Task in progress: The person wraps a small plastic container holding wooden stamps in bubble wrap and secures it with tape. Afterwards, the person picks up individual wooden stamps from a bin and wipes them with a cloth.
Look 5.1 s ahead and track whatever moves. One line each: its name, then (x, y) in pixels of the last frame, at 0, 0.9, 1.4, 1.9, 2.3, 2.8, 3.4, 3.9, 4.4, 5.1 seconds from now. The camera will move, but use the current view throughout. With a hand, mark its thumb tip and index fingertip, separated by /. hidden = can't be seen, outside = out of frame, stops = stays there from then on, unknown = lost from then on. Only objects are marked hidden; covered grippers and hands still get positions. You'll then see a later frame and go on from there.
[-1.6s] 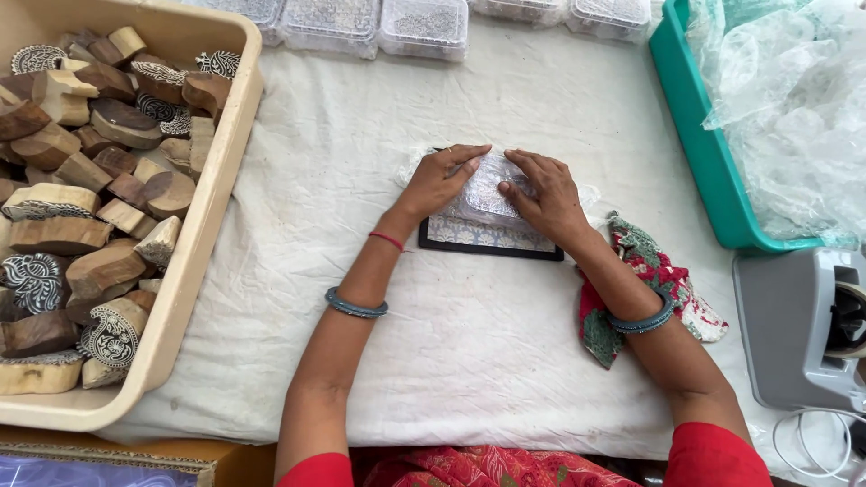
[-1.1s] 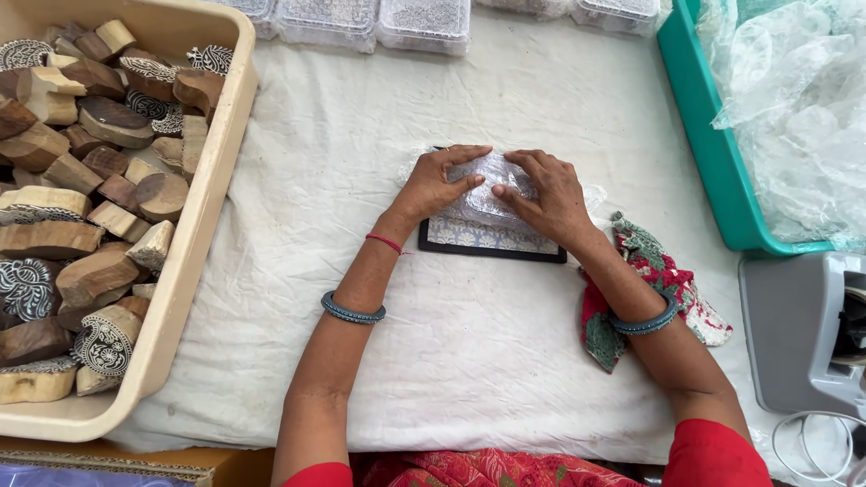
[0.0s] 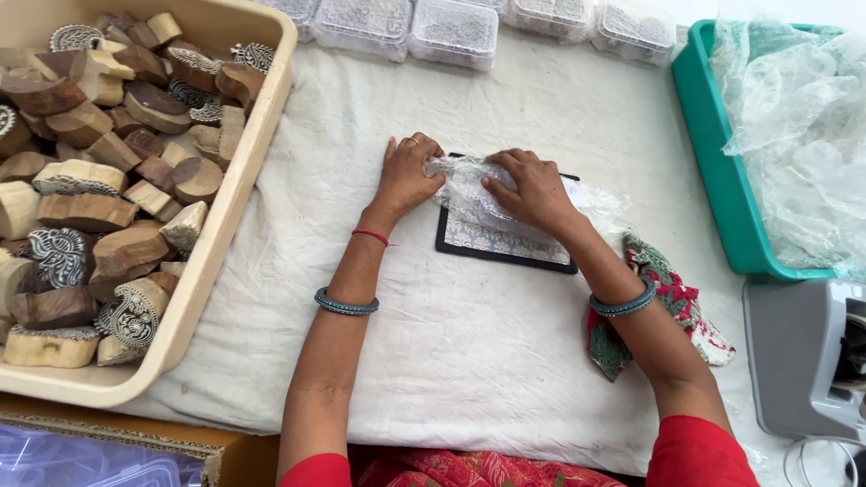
small clear plastic container of stamps: (484, 198) (489, 195) (491, 198) (492, 197) (495, 197) (498, 201) (510, 202) (511, 205) (515, 207) (521, 205)
bubble wrap sheet: (490, 191) (490, 190) (493, 194) (495, 193) (497, 193) (501, 197) (513, 199) (517, 200) (521, 203) (533, 199)
left hand: (440, 176)/(441, 159) (451, 157)/(448, 154) (478, 164)/(459, 155) (459, 159)/(452, 133) (484, 157)/(456, 163) (475, 167)/(477, 172) (489, 166)/(483, 161) (478, 146)/(459, 127) (524, 218)/(500, 162) (531, 224)/(515, 172)
right hand: (483, 184)/(491, 159) (475, 196)/(491, 179) (487, 183)/(489, 180) (488, 182)/(489, 183) (486, 182)/(489, 182) (485, 188)/(491, 172) (512, 183)/(504, 138) (516, 183)/(511, 178) (527, 191)/(520, 183) (535, 231)/(525, 204)

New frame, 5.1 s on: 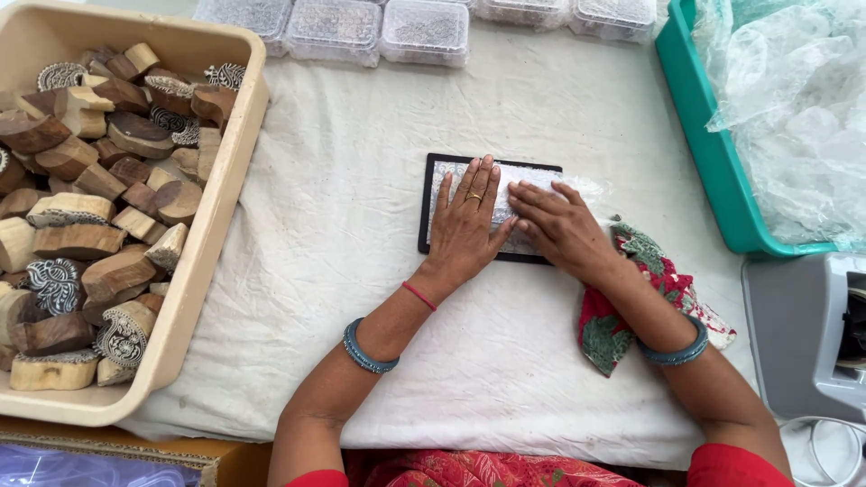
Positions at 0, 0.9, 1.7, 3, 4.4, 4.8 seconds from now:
bubble wrap sheet: (514, 193) (534, 191) (532, 192) stops
left hand: (515, 219)/(494, 167) (534, 223)/(519, 175) (525, 223)/(533, 197) (523, 223)/(534, 176) (534, 225)/(552, 201) (531, 228)/(549, 204)
right hand: (519, 226)/(507, 199) (590, 177)/(598, 146) (615, 204)/(607, 197) (573, 233)/(573, 226) (579, 207)/(574, 201) (581, 187)/(593, 168)

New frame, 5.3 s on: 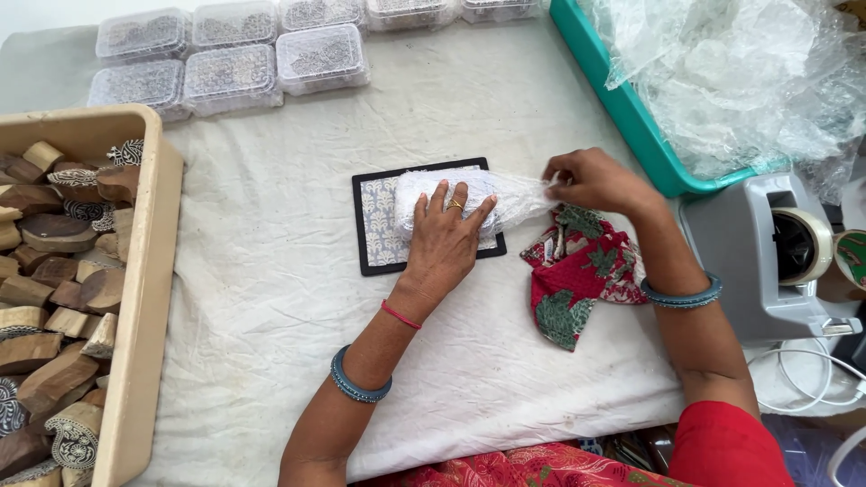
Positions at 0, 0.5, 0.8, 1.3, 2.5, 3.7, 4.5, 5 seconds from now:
bubble wrap sheet: (468, 198) (459, 197) (451, 196) (451, 195) (454, 195) (439, 199) (455, 197) (451, 193)
left hand: (474, 229)/(495, 197) (472, 226)/(492, 198) (475, 226)/(492, 196) (473, 229)/(492, 197) (472, 227)/(490, 195) (472, 224)/(468, 161) (459, 215)/(451, 198) (458, 212)/(459, 194)
right hand: (546, 193)/(545, 179) (501, 203)/(499, 165) (504, 203)/(502, 195) (498, 206)/(513, 186) (511, 185)/(513, 180) (495, 188)/(482, 192) (492, 209)/(481, 195) (466, 253)/(470, 208)

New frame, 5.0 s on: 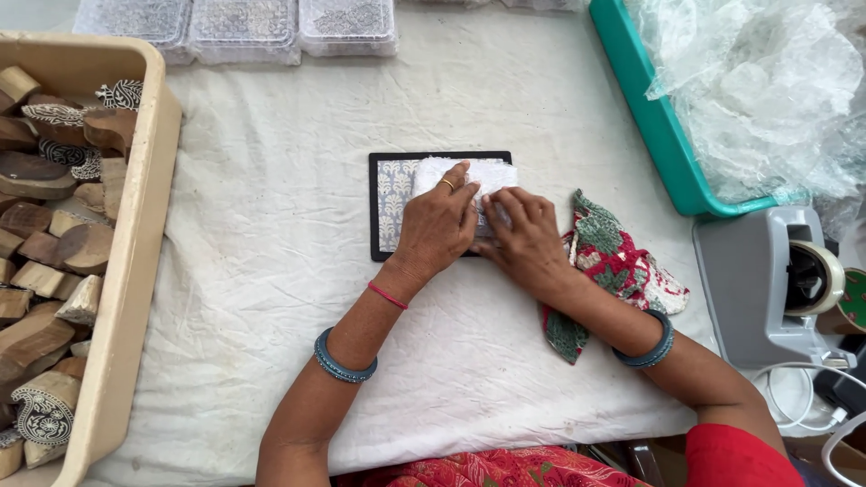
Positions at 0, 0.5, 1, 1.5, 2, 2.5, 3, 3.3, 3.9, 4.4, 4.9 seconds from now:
left hand: (471, 205)/(475, 186) (477, 204)/(471, 187) (476, 210)/(468, 181) (452, 194)/(452, 189) (482, 207)/(461, 196) (464, 196)/(468, 176) (463, 200)/(458, 194) (460, 201)/(461, 194) (476, 212)/(473, 179) (499, 236)/(480, 197) (494, 234)/(471, 196)
right hand: (473, 247)/(484, 201) (511, 195)/(503, 179) (481, 203)/(478, 185) (480, 204)/(478, 187) (481, 204)/(479, 188) (482, 204)/(480, 188) (478, 207)/(473, 186) (480, 208)/(472, 190) (482, 207)/(473, 184) (481, 207)/(479, 150) (492, 216)/(486, 175)

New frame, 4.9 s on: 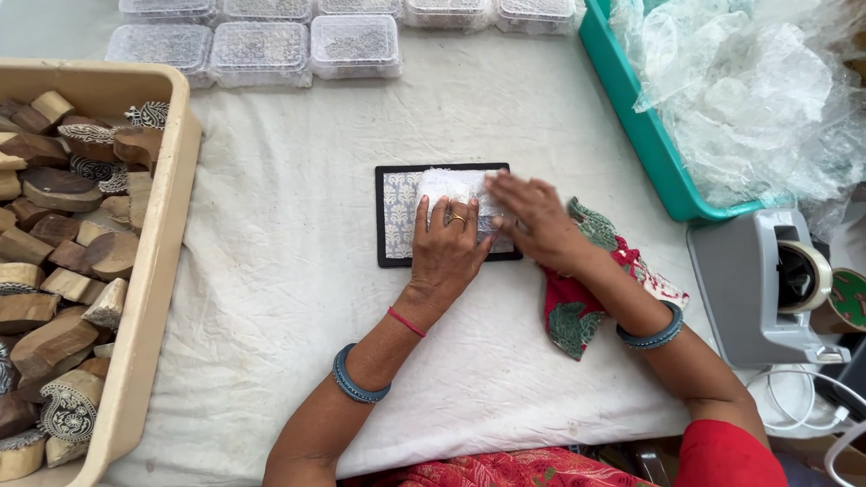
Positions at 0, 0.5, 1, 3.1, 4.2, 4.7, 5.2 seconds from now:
strip of clear tape: hidden hidden (808, 336) (822, 358) (468, 195) (459, 190) (465, 196)
left hand: (494, 239)/(472, 203) (481, 243)/(466, 212) (481, 239)/(467, 211) stops
right hand: (492, 222)/(487, 183) (614, 270)/(629, 228) (829, 344)/(823, 340) (843, 372)/(836, 383) (462, 182)/(480, 191) (451, 180)/(471, 188) (461, 187)/(475, 188)

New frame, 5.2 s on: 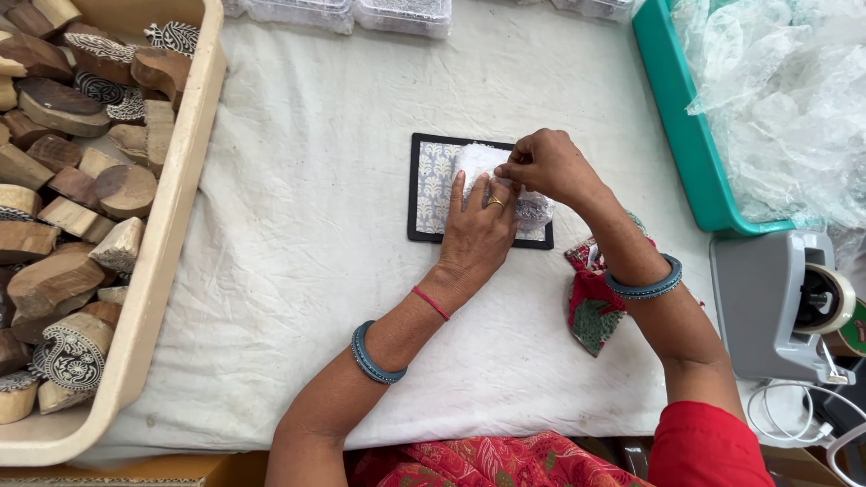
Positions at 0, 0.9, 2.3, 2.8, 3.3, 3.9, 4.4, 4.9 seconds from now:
bubble wrap sheet: (497, 180) (499, 179) (499, 179) (502, 176) (503, 173) (498, 189) (501, 198) (494, 200)
left hand: (516, 223)/(513, 185) (517, 223)/(513, 189) (493, 192)/(487, 184) (484, 183)/(452, 151) (448, 159)/(447, 141) (475, 183)/(459, 142) (461, 172)/(451, 138) (452, 166)/(441, 141)
right hand: (501, 171)/(514, 174) (514, 173)/(525, 171) (554, 169)/(568, 160) (526, 191)/(551, 171) (539, 195)/(549, 165) (512, 224)/(532, 151) (510, 249)/(538, 152) (501, 252)/(537, 156)

